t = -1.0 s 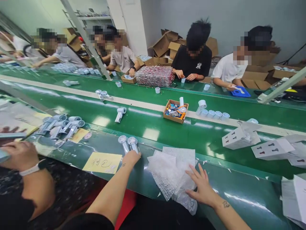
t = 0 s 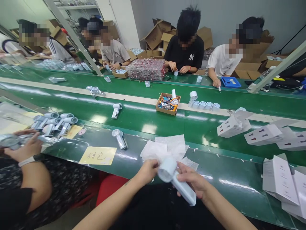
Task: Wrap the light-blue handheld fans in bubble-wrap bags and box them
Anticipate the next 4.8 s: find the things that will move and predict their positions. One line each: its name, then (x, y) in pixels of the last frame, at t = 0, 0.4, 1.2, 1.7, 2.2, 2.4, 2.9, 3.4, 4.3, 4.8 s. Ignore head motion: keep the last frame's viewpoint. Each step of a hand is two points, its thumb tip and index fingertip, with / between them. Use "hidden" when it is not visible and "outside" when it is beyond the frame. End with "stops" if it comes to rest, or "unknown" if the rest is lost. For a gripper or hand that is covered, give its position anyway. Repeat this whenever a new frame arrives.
light-blue handheld fan: (177, 180) (182, 183) (196, 188) (194, 186) (190, 186) (191, 184) (190, 192) (190, 195) (191, 198) (192, 196)
bubble-wrap bag: (155, 153) (165, 154) (172, 153) (175, 155) (164, 149) (168, 148) (169, 159) (176, 159) (175, 167) (180, 163)
left hand: (163, 169)/(161, 173) (165, 160)/(162, 163) (179, 164)/(181, 168) (172, 169)/(178, 166) (175, 178)/(182, 176) (168, 169)/(173, 170) (178, 177)/(178, 180) (168, 164)/(173, 163) (176, 158)/(172, 165) (186, 179)/(186, 178)
right hand: (177, 178)/(169, 163) (178, 179)/(173, 169) (192, 176)/(186, 159) (192, 174)/(187, 160) (186, 172)/(182, 168) (189, 171)/(187, 161) (188, 184)/(178, 163) (187, 188)/(176, 173) (190, 206)/(188, 169) (180, 180)/(180, 164)

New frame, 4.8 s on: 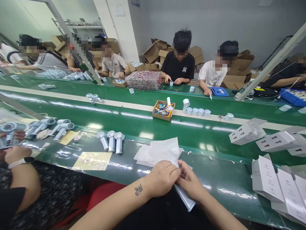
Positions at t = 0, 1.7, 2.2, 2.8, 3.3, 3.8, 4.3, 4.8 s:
light-blue handheld fan: (182, 192) (195, 162) (202, 162) stops
light-blue handheld fan: (119, 142) (111, 133) (140, 137) (154, 150) (161, 162) (175, 172) (178, 179) (184, 183)
bubble-wrap bag: (172, 163) (194, 161) (201, 164) stops
bubble-wrap bag: hidden (145, 150) (145, 150) (146, 150) (151, 149) (157, 157) (163, 159) (166, 152)
left hand: (176, 175)/(177, 176) (132, 143)/(129, 148) (144, 148)/(144, 159) (141, 153)/(140, 156) (153, 163)/(158, 166) (156, 158)/(152, 154) (166, 157)/(166, 163) (175, 180)/(179, 181)
right hand: (171, 177)/(172, 163) (197, 161)/(196, 160) (191, 160)/(196, 159) (160, 151)/(158, 154) (166, 158)/(161, 164) (176, 164)/(171, 170) (174, 169)/(171, 162) (182, 168)/(183, 172)

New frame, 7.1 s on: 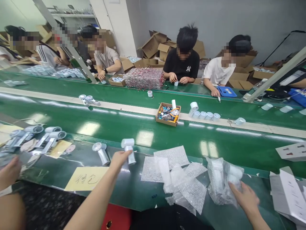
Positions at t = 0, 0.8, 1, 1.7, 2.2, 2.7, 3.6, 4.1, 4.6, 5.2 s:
light-blue handheld fan: (129, 151) (196, 195) (197, 203) (208, 207) (195, 214) (209, 224) outside (218, 200) (211, 180) (211, 185)
light-blue handheld fan: (102, 153) (102, 153) (102, 153) (102, 153) (102, 153) (102, 153) (102, 153) (102, 153) (105, 150) (194, 185)
bubble-wrap bag: (153, 169) (158, 165) (164, 164) (157, 169) (174, 189) (185, 178) (223, 221) (215, 196) (211, 182) (211, 189)
left hand: (134, 151)/(131, 157) (149, 170)/(147, 172) (158, 171)/(153, 164) (159, 170)/(158, 168) (175, 190)/(174, 192) (186, 197)/(187, 203) (221, 216)/(222, 221) outside (110, 152)/(107, 156) (161, 169)/(166, 164)
right hand: (228, 180)/(234, 180) (192, 184)/(191, 184) (195, 192)/(190, 189) (206, 193)/(203, 193) (196, 211)/(183, 188) (205, 215)/(195, 195) (227, 226)/(216, 215) (230, 216)/(215, 210) (207, 186)/(213, 178) (193, 174)/(191, 175)

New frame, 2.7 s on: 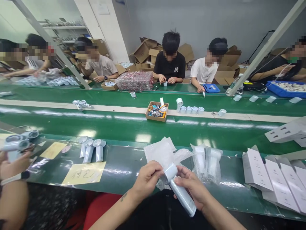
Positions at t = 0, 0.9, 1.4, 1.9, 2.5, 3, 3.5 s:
light-blue handheld fan: (179, 188) (199, 199) (196, 177) (194, 164) (194, 169) stops
light-blue handheld fan: (99, 150) (99, 150) (99, 150) (97, 147) (175, 166) (161, 176) (176, 186)
bubble-wrap bag: (162, 157) (193, 188) (193, 174) (193, 166) (194, 172) stops
bubble-wrap bag: (158, 149) (158, 149) (158, 149) (158, 149) (159, 149) (165, 151) (165, 148)
left hand: (161, 170)/(162, 175) (191, 184)/(192, 188) (207, 219)/outside (102, 148)/(99, 152) (149, 158)/(155, 155) (154, 156)/(158, 157) (159, 166)/(162, 170)
right hand: (174, 180)/(172, 171) (194, 189)/(190, 186) (199, 183)/(191, 183) (189, 169)/(196, 163) (173, 157)/(173, 159) (161, 173)/(159, 163) (172, 177)/(172, 168)

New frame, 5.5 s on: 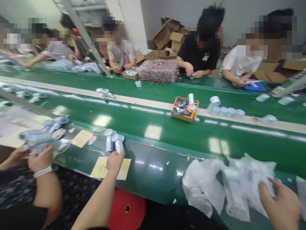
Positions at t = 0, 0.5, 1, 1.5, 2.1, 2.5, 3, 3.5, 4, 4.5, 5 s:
light-blue handheld fan: (262, 190) (255, 182) (248, 175) stops
light-blue handheld fan: (119, 144) (261, 182) outside (271, 222) (256, 224) outside outside outside outside outside outside
bubble-wrap bag: (258, 188) (252, 182) (247, 176) stops
bubble-wrap bag: hidden hidden (218, 176) (200, 165) (223, 169) (247, 183) (252, 194) (255, 198) outside (303, 207) outside
left hand: (125, 149)/(122, 155) (232, 214)/(225, 201) (215, 183)/(215, 184) (205, 183)/(204, 182) (211, 181)/(214, 186) (227, 196)/(231, 201) (227, 196)/(234, 199) (228, 212)/(235, 220) (270, 218)/(280, 225) outside outside
right hand: (246, 179)/(255, 172) (258, 170)/(253, 168) (298, 224)/(282, 217) (264, 206)/(255, 203) (257, 218)/(234, 195) (244, 213)/(234, 196) (254, 217)/(239, 207) (265, 225)/(253, 220) outside/(288, 227) outside outside

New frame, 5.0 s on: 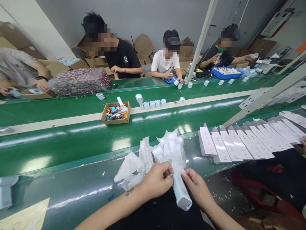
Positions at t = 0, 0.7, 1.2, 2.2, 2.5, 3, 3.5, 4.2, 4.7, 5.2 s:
light-blue handheld fan: (171, 149) (171, 149) (171, 149) (171, 149) (171, 149) (171, 142) (194, 131) (199, 143) (171, 111) (174, 108)
light-blue handheld fan: (179, 184) (216, 123) (206, 97) (209, 118) (190, 100) (203, 101) stops
bubble-wrap bag: (171, 150) (171, 150) (171, 150) (171, 150) (171, 150) (172, 143) (195, 131) (198, 143) (171, 111) (174, 108)
bubble-wrap bag: (175, 163) (217, 122) (207, 96) (209, 118) (190, 100) (203, 101) stops
white product box: (207, 142) (207, 142) (199, 136) (200, 130) (186, 105) (201, 104) stops
white product box: (220, 147) (220, 147) (220, 147) (216, 150) (213, 151) (201, 137) (198, 143) (200, 141) (171, 112) (174, 110)
white product box: (231, 146) (231, 146) (231, 146) (231, 146) (231, 146) (231, 146) (231, 146) (225, 144) (205, 137) (197, 140)
left hand: (168, 179)/(171, 178) (176, 153)/(179, 147) (173, 111)/(168, 116) (189, 136)/(191, 137) (180, 111)/(180, 112) (172, 155)/(180, 161) (192, 125)/(188, 122) (191, 148)/(194, 145) (169, 116)/(168, 113) (194, 142)/(192, 136)
right hand: (181, 172)/(184, 180) (191, 134)/(190, 136) (199, 139)/(195, 126) (209, 139)/(211, 131) (208, 141)/(206, 135) (202, 144)/(204, 137) (196, 147)/(200, 137) (215, 137)/(218, 128) (208, 139)/(209, 128) (202, 146)/(202, 134)

